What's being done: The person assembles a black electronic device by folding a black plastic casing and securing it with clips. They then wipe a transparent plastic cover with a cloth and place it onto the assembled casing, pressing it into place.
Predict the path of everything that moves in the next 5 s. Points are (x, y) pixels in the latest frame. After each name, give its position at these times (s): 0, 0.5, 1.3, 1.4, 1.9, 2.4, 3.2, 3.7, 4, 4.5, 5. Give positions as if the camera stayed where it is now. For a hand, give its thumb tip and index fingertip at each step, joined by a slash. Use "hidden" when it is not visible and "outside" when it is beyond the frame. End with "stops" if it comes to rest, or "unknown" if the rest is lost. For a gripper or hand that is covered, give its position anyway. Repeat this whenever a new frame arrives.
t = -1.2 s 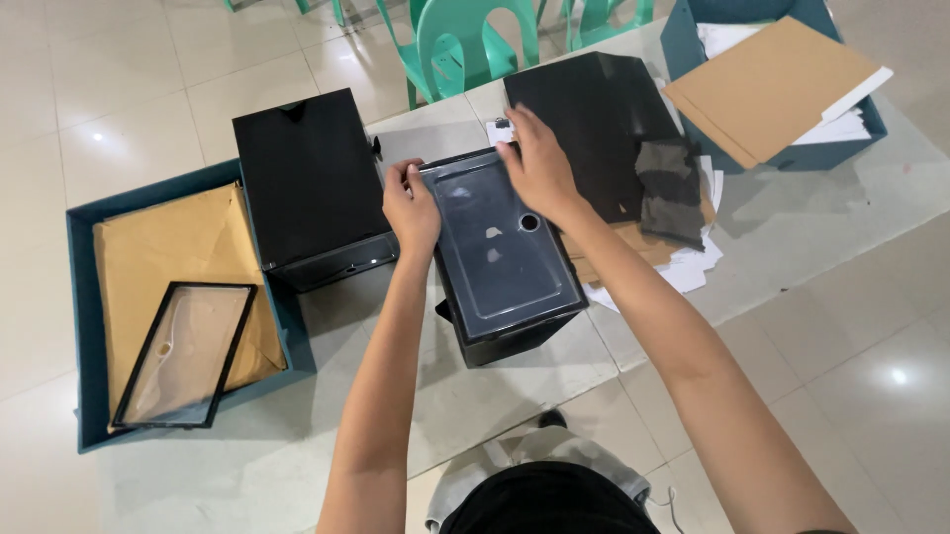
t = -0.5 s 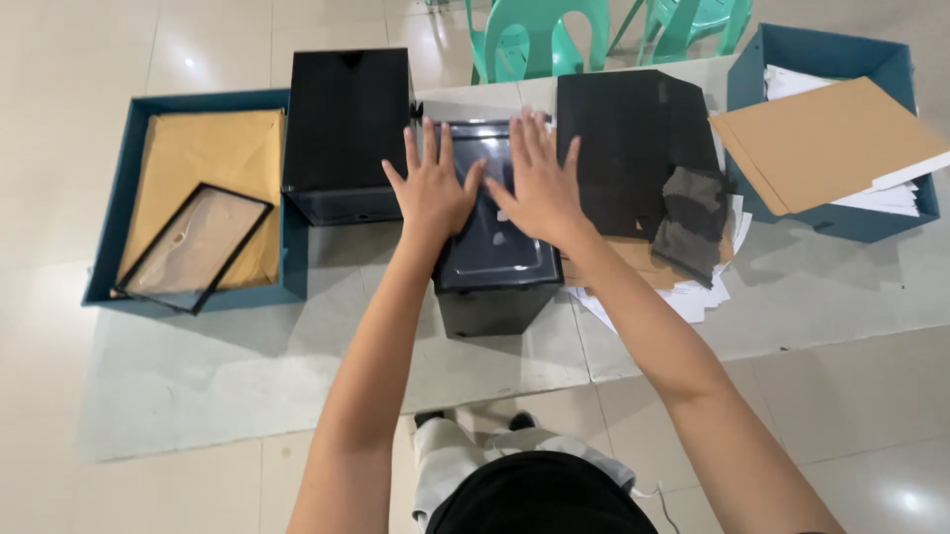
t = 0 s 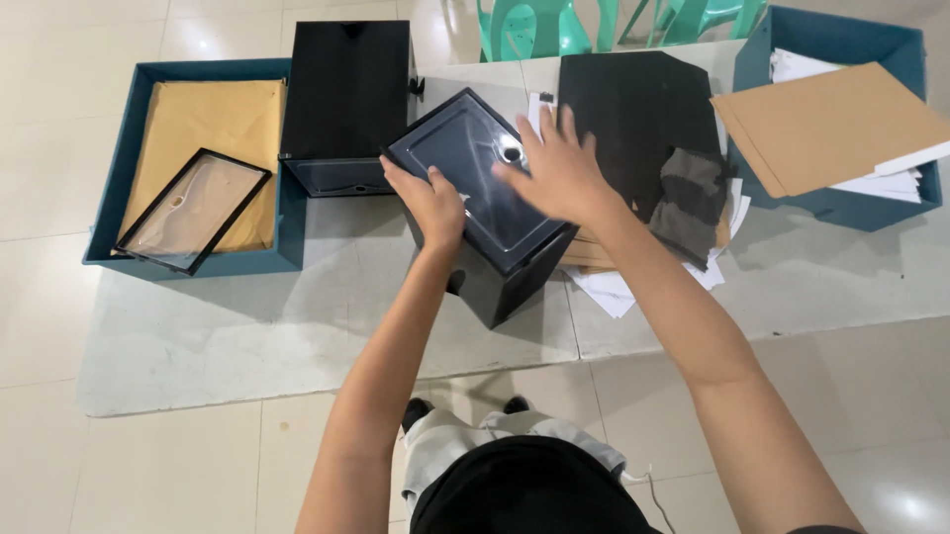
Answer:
black plastic box with clear door: (484, 202) (492, 201) (521, 221) (522, 219) (522, 220) (541, 199) (432, 61) (385, 71) (398, 63) (528, 77) (579, 147)
left hand: (436, 165)/(387, 153) (459, 159)/(449, 107) (518, 197)/(481, 121) (519, 190)/(477, 114) (459, 141)/(429, 148) (433, 117)/(427, 131) (353, 143)/(330, 85) (310, 133)/(293, 87) (335, 153)/(317, 119) (434, 133)/(422, 84) (469, 171)/(468, 147)
right hand: (497, 171)/(521, 115) (512, 248)/(510, 174) (542, 181)/(583, 130) (552, 165)/(605, 130) (563, 159)/(573, 169) (584, 149)/(604, 152) (498, 126)/(506, 84) (428, 121)/(431, 86) (420, 125)/(439, 74) (535, 137)/(567, 93) (607, 219)/(626, 189)

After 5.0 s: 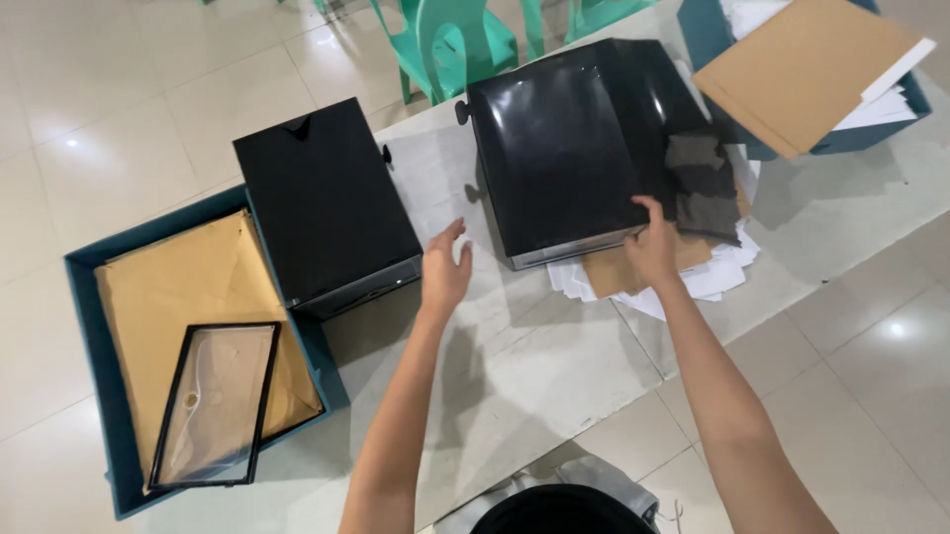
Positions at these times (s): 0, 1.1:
black plastic box with clear door: (558, 154) (573, 142)
black plastic box with clear door: (330, 206) (374, 180)
left hand: (471, 248)/(460, 222) (339, 260)/(320, 253)
right hand: (629, 241)/(637, 201) (477, 215)/(470, 237)

